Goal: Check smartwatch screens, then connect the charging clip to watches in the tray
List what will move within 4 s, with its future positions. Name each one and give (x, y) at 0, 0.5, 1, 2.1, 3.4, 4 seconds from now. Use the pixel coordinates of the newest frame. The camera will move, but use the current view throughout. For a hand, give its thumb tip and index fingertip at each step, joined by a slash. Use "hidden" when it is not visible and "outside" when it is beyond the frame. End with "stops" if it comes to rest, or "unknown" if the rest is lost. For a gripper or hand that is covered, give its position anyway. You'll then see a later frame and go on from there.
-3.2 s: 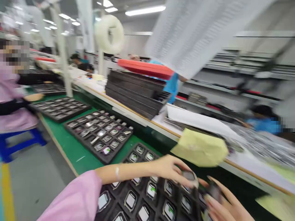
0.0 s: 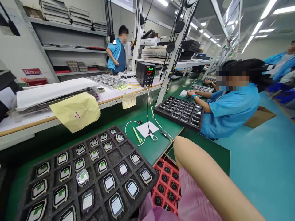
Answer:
cream-cased smartwatch: hidden hidden (9, 183) (61, 152) (63, 151) (90, 156)
black smartwatch: hidden hidden (95, 130) (91, 136) (90, 139) (116, 137)

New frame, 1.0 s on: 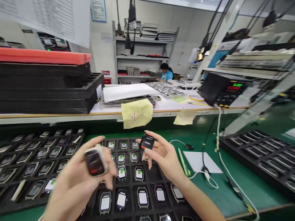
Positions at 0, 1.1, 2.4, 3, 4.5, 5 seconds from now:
cream-cased smartwatch: (95, 162) (118, 150) (119, 149) (133, 163) (149, 157) (149, 157)
black smartwatch: (147, 143) (141, 146) (139, 149) (158, 156) (162, 163) (162, 163)
left hand: (99, 169)/(102, 142) (125, 154)/(124, 135) (125, 152)/(123, 134) (138, 172)/(140, 158) unknown
right hand: (146, 148)/(145, 130) (138, 150)/(137, 134) (138, 156)/(135, 137) (158, 163)/(155, 150) (178, 185)/(173, 175) (169, 189)/(166, 176)

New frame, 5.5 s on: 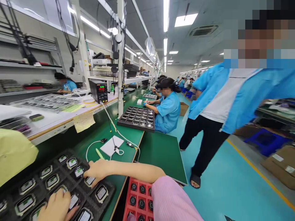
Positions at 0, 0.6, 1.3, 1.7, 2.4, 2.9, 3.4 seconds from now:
purple smartwatch: (74, 201) outside hidden hidden hidden hidden hidden
cream-cased smartwatch: (90, 180) (52, 172) outside outside outside outside outside
left hand: (70, 200)/(69, 196) (20, 214)/(17, 195) outside outside outside outside outside
right hand: (90, 189)/(85, 179) (61, 180)/(60, 162) outside outside outside outside outside

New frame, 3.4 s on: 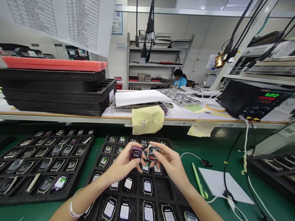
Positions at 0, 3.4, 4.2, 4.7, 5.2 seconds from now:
purple smartwatch: (136, 153) hidden (123, 185) (122, 182) (112, 171)
cream-cased smartwatch: (153, 153) (169, 155) (150, 157) (151, 160) (148, 158)
left hand: (142, 157)/(143, 147) (98, 197)/(98, 149) (135, 173)/(136, 145) (133, 169)/(135, 145) (128, 156)/(129, 139)
right hand: (153, 150)/(149, 143) (170, 166)/(170, 139) (148, 165)/(147, 144) (149, 159)/(146, 148) (148, 167)/(146, 145)

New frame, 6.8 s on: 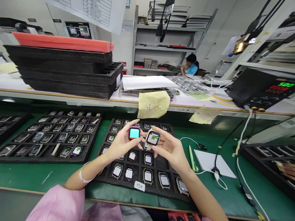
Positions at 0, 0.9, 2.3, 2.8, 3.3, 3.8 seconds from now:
purple smartwatch: (135, 133) (159, 162) stops
cream-cased smartwatch: (153, 138) (175, 164) (200, 182) hidden hidden hidden
purple smartwatch: (132, 155) (132, 155) hidden (138, 129) (142, 134) (139, 133)
cream-cased smartwatch: (148, 158) hidden (165, 136) (159, 132) (158, 134) (157, 136)
left hand: (142, 138)/(140, 119) (163, 172)/(162, 159) unknown
right hand: (153, 145)/(152, 126) (177, 170)/(173, 158) (167, 147)/(165, 128) (154, 137)/(158, 122) (159, 132)/(156, 125) (160, 133)/(156, 126)

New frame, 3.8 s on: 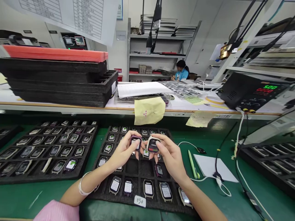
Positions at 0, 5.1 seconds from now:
purple smartwatch: (135, 143) (126, 151)
left hand: (141, 141)/(142, 137) (134, 156)/(135, 138)

